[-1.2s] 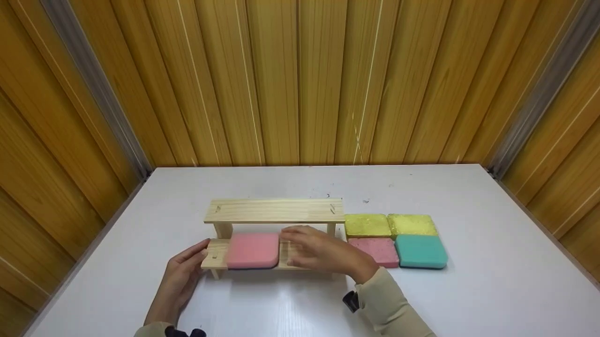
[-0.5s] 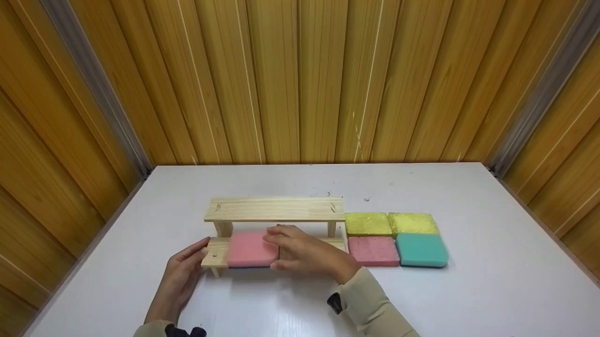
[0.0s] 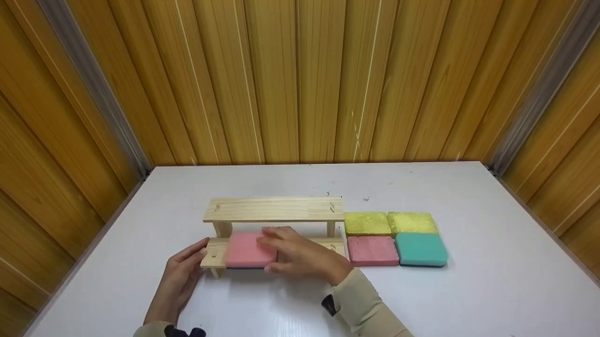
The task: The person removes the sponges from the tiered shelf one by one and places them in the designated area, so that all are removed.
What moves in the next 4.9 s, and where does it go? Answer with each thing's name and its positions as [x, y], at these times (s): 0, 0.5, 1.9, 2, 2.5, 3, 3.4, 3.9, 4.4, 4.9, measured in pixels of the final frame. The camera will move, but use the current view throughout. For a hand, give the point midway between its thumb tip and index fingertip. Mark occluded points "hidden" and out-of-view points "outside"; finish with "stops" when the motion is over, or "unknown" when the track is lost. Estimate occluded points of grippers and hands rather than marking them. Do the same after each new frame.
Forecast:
pink sponge with dark scouring pad: [251, 250] [250, 251] [259, 258] [260, 259] [278, 260] [311, 261] [332, 264] [353, 264] [369, 264] [374, 265]
right hand: [267, 257] [264, 257] [274, 261] [276, 262] [293, 264] [326, 266] [348, 269] [367, 269] [382, 268] [388, 270]

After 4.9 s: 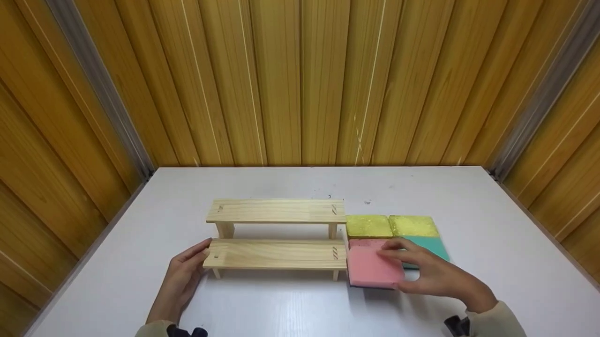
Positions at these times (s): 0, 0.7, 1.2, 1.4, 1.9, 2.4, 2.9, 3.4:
pink sponge with dark scouring pad: [376, 267] [380, 274] [381, 278] stops
right hand: [389, 272] [394, 279] [394, 283] stops

